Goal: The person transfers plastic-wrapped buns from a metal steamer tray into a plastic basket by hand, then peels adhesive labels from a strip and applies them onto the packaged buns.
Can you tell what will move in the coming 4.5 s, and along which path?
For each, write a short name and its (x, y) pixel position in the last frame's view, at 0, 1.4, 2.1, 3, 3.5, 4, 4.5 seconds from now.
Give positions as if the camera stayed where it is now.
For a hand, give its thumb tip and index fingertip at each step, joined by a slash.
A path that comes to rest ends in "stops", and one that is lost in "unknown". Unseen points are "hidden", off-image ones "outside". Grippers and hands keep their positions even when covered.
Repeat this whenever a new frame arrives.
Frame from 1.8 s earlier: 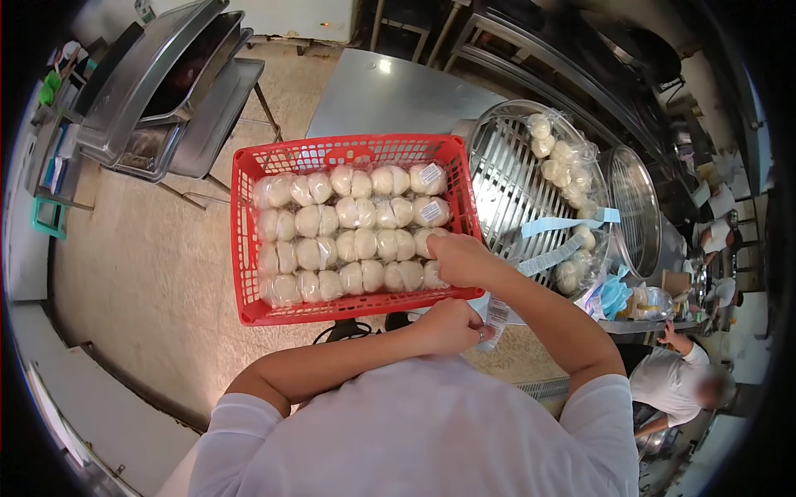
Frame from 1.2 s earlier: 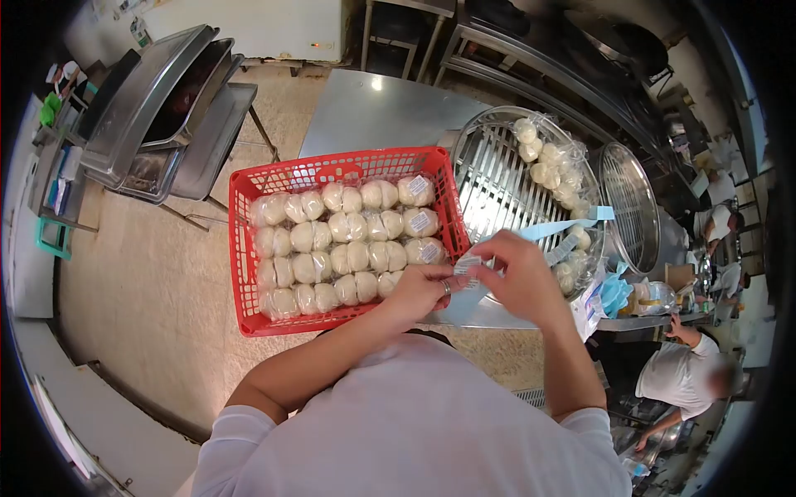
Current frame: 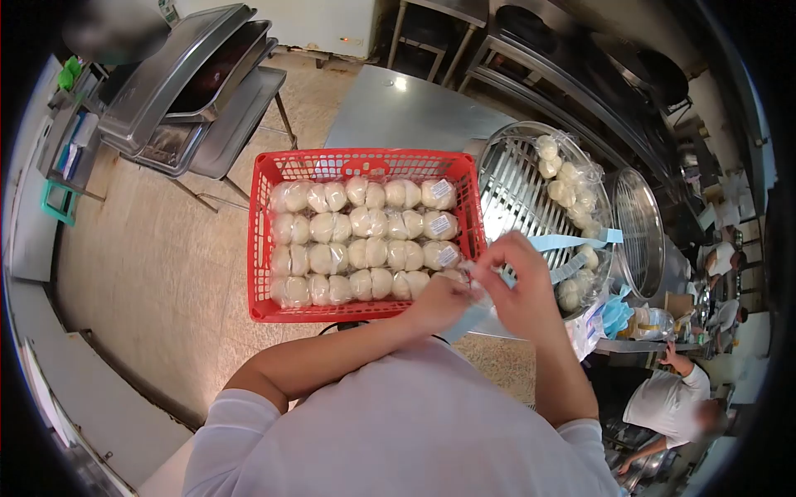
light blue label backing strip: (473, 283) (497, 266) (472, 278) (480, 281) (474, 272) (502, 268) (496, 272)
white printed label: (470, 270) (408, 256) stops
white printed label: hidden (482, 282) (464, 288) (412, 222) stops
left hand: (476, 298)/(466, 310) (481, 262)/(482, 276) (466, 271)/(469, 282) (473, 296)/(461, 297) (468, 282)/(467, 278) (488, 272)/(489, 279) (479, 280)/(481, 283)
right hand: (481, 275)/(485, 270) (491, 288)/(496, 280) (472, 295)/(477, 290) (415, 221)/(419, 218) (465, 215)/(470, 209) (498, 293)/(504, 284) (490, 301)/(495, 299)

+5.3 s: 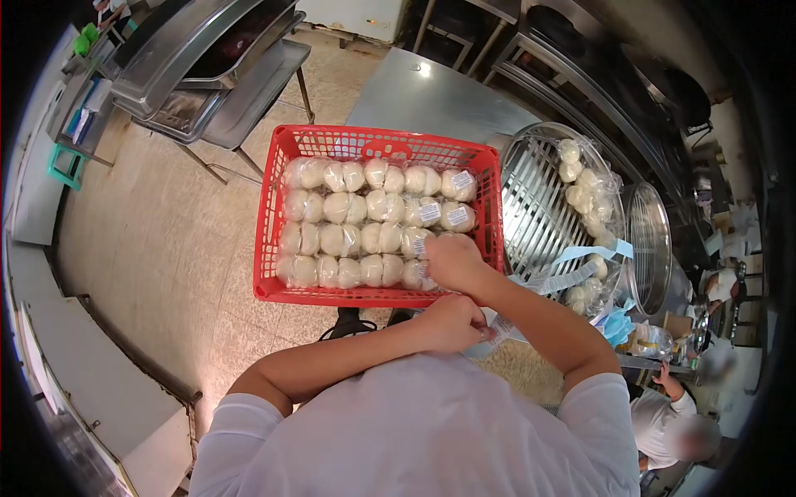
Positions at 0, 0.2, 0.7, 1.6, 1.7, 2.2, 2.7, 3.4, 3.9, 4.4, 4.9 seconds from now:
light blue label backing strip: (500, 323) (503, 309) (508, 279) (453, 244) (445, 247) (415, 236) (413, 264) (402, 255) (402, 248) (421, 262) (418, 258)
white printed label: hidden hidden (509, 291) (432, 185) (421, 181) stops
white printed label: hidden hidden hidden hidden hidden hidden (408, 260) (388, 179) stops
left hand: (485, 336)/(478, 335) (489, 316)/(491, 312) (504, 269)/(508, 278) (446, 249)/(440, 261) (436, 253)/(432, 260) (404, 240)/(408, 246) (405, 241)/(412, 248) (396, 257)/(398, 263) (397, 245)/(398, 247) (419, 240)/(426, 247) (412, 237)/(420, 246)
right hand: (433, 266)/(437, 255) (461, 238)/(469, 228) (506, 298)/(514, 288) (436, 182)/(436, 183) (426, 174)/(427, 177) (424, 203)/(429, 191) (419, 266)/(419, 258) (394, 174)/(398, 176) (398, 198)/(406, 189) (430, 265)/(433, 254) (428, 271)/(429, 267)

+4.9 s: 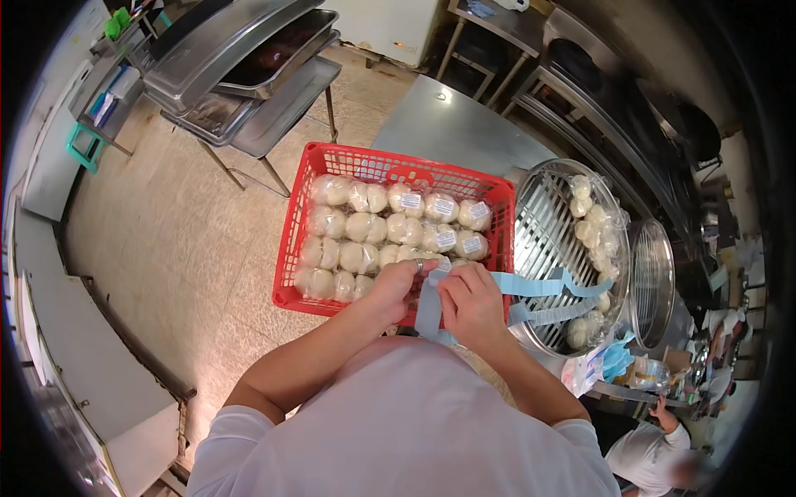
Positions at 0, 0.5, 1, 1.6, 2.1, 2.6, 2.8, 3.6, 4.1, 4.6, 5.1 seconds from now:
light blue label backing strip: (434, 281) (442, 295) (446, 274) (444, 281) (458, 311) (445, 279) (445, 286) (491, 326) (471, 342) (466, 320) (440, 274)
white printed label: (439, 276) (408, 228) stops
white printed label: hidden hidden hidden (450, 278) (404, 256) stops
white printed label: hidden hidden hidden hidden hidden hidden (448, 283) (410, 274) (397, 292) (397, 292) hidden
left hand: (430, 261)/(435, 269) (444, 292)/(437, 296) (435, 265)/(440, 269) (437, 273)/(445, 276) (453, 316)/(446, 312) (440, 273)/(445, 275) (443, 268)/(448, 276) (473, 343)/(464, 341) (458, 352)/(447, 349) (452, 329)/(446, 327) (438, 265)/(442, 268)
right hand: (443, 293)/(445, 290) (408, 224)/(412, 222) (451, 271)/(455, 255) (450, 295)/(453, 291) (404, 253)/(407, 247) (453, 279)/(458, 269) (453, 290)/(457, 278) (417, 274)/(419, 273) (401, 279)/(402, 257) (411, 226)/(410, 201) (459, 266)/(463, 246)

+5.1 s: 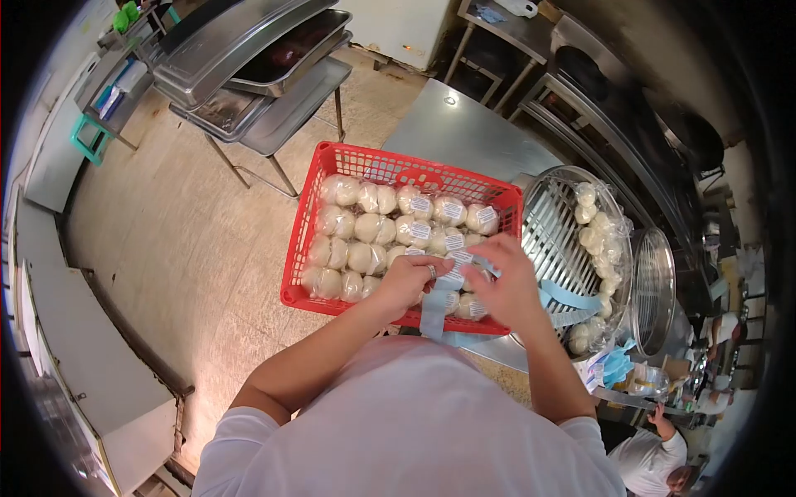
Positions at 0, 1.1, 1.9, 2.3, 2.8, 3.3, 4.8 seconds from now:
light blue label backing strip: (450, 276) (450, 292) (442, 295) (417, 288) (425, 299) (419, 297) (431, 291)
white printed label: hidden (403, 240) (366, 262) stops
white printed label: hidden hidden hidden hidden (428, 293) (419, 297) (364, 289)
left hand: (447, 267)/(452, 270) (448, 302)/(438, 307) (441, 308)/(431, 316) (412, 269)/(419, 275) (415, 277)/(425, 283) (416, 272)/(422, 287) (423, 300)/(424, 304)
right hand: (470, 268)/(474, 248) (406, 250)/(410, 246) (395, 237)/(408, 224) (425, 289)/(424, 272) (429, 298)/(433, 288) (426, 311)/(431, 309) (418, 257)/(425, 242)

